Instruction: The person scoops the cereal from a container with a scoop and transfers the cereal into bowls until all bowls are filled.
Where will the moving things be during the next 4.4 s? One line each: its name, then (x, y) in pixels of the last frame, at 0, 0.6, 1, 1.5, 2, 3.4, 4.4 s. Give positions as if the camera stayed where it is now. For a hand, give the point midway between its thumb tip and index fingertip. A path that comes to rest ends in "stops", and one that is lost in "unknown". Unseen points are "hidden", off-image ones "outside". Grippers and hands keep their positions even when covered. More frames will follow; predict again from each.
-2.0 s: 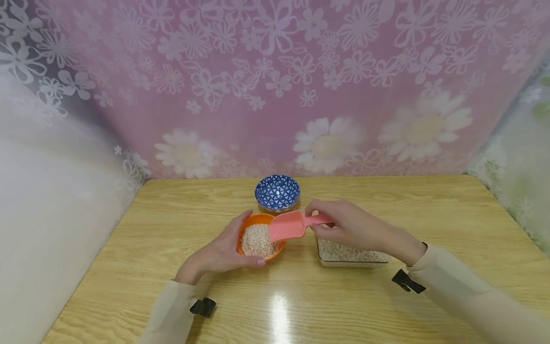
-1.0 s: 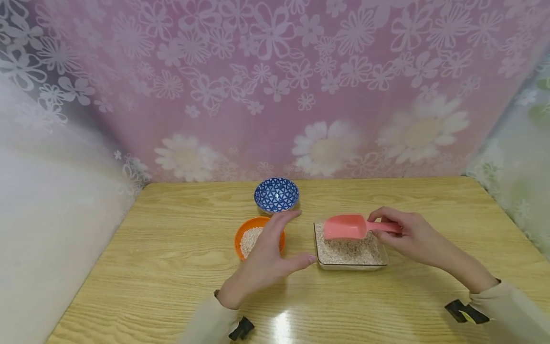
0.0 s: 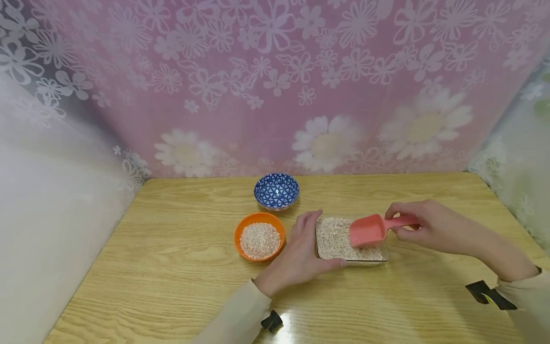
pink plastic scoop: (372, 229) (376, 220) (375, 219) (369, 227) (362, 235) (372, 224) (352, 208)
right hand: (396, 229) (391, 220) (387, 218) (384, 224) (380, 235) (394, 224) (374, 209)

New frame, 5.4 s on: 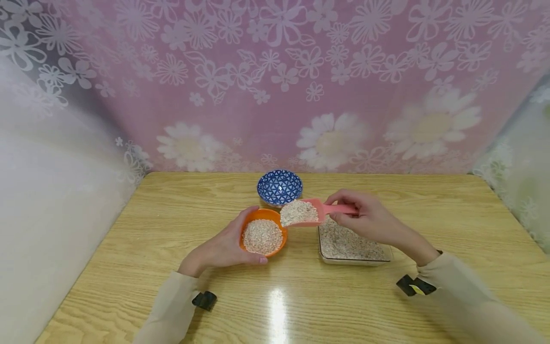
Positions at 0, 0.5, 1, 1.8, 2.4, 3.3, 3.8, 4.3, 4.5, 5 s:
pink plastic scoop: (310, 212) (291, 217) (287, 220) (279, 219) (276, 220) (276, 220) (278, 224) (279, 219) (284, 219) (321, 215)
left hand: (269, 231) (270, 230) (269, 230) (269, 231) (270, 230) (269, 231) (269, 230) (268, 232) (266, 231) (279, 219)
right hand: (335, 212) (311, 218) (303, 220) (295, 221) (291, 223) (295, 221) (294, 223) (298, 220) (305, 220) (348, 217)

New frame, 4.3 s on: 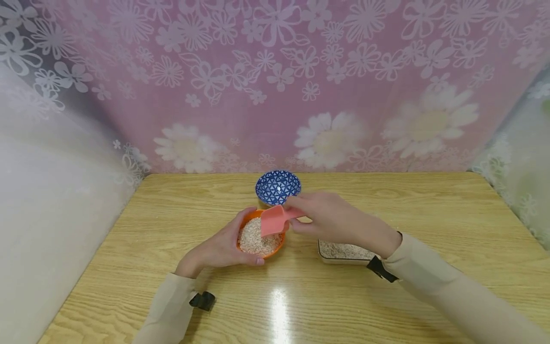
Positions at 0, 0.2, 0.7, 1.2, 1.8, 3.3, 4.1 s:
pink plastic scoop: (276, 220) (282, 220) (319, 215) (344, 219) (355, 226) (385, 234) (365, 232)
left hand: (266, 232) (264, 231) (276, 219) (301, 223) (329, 230) (343, 232) unknown
right hand: (295, 220) (303, 220) (345, 216) (371, 221) (377, 226) (396, 226) (382, 233)

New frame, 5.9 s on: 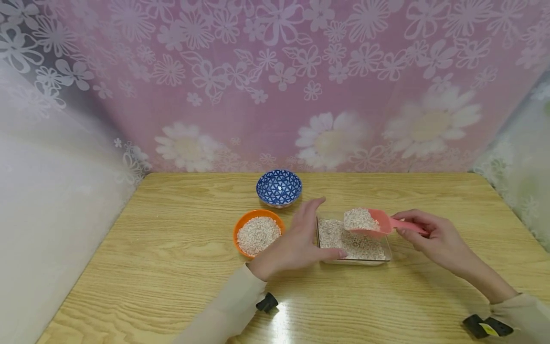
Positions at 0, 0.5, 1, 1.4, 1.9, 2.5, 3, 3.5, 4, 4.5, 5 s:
pink plastic scoop: (377, 223) (377, 210) (366, 205) (354, 203) (315, 210) (281, 219) (274, 226) (273, 221) (281, 216) (295, 217) (347, 212)
left hand: (340, 222) (308, 217) (275, 218) (267, 225) (265, 230) unknown
right hand: (400, 225) (403, 214) (391, 209) (378, 207) (339, 211) (298, 218) (287, 224) (289, 221) (301, 220) (321, 217) (374, 216)

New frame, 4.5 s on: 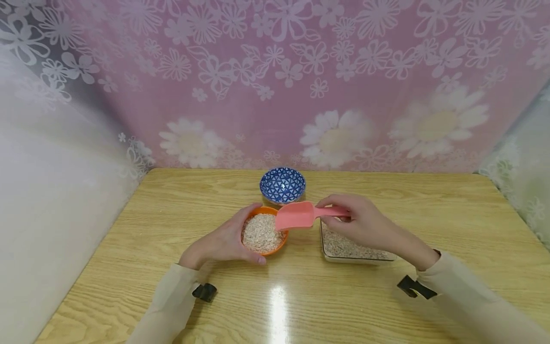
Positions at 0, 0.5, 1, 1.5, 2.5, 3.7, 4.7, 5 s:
pink plastic scoop: (300, 215) (352, 211) (366, 227) (355, 235) (371, 238) stops
orange bowl: (265, 231) (262, 230) (233, 214) (216, 208) (210, 206) stops
left hand: (269, 229) (267, 227) (241, 212) (223, 205) (228, 183) (288, 182) (290, 189) (293, 191)
right hand: (325, 216) (379, 215) (393, 228) (379, 234) (396, 237) stops

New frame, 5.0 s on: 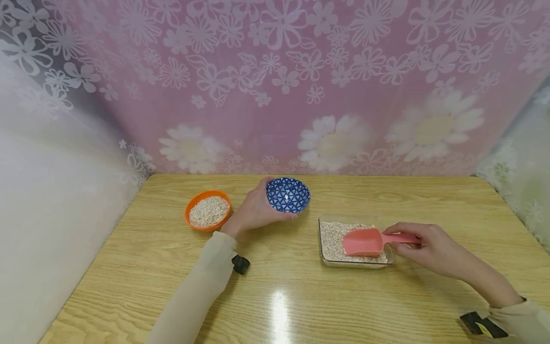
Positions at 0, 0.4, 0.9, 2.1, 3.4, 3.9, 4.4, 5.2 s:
pink plastic scoop: (368, 242) (367, 241) (368, 242) (383, 227) (377, 228) (366, 233) (356, 235) (359, 238)
blue patterned bowl: (288, 196) (290, 210) (277, 235) (269, 237) stops
left hand: (291, 195) (292, 210) (280, 232) (341, 226) (349, 234) stops
right hand: (393, 241) (393, 241) (393, 241) (405, 226) (389, 226) (385, 232) (373, 235) (375, 237)

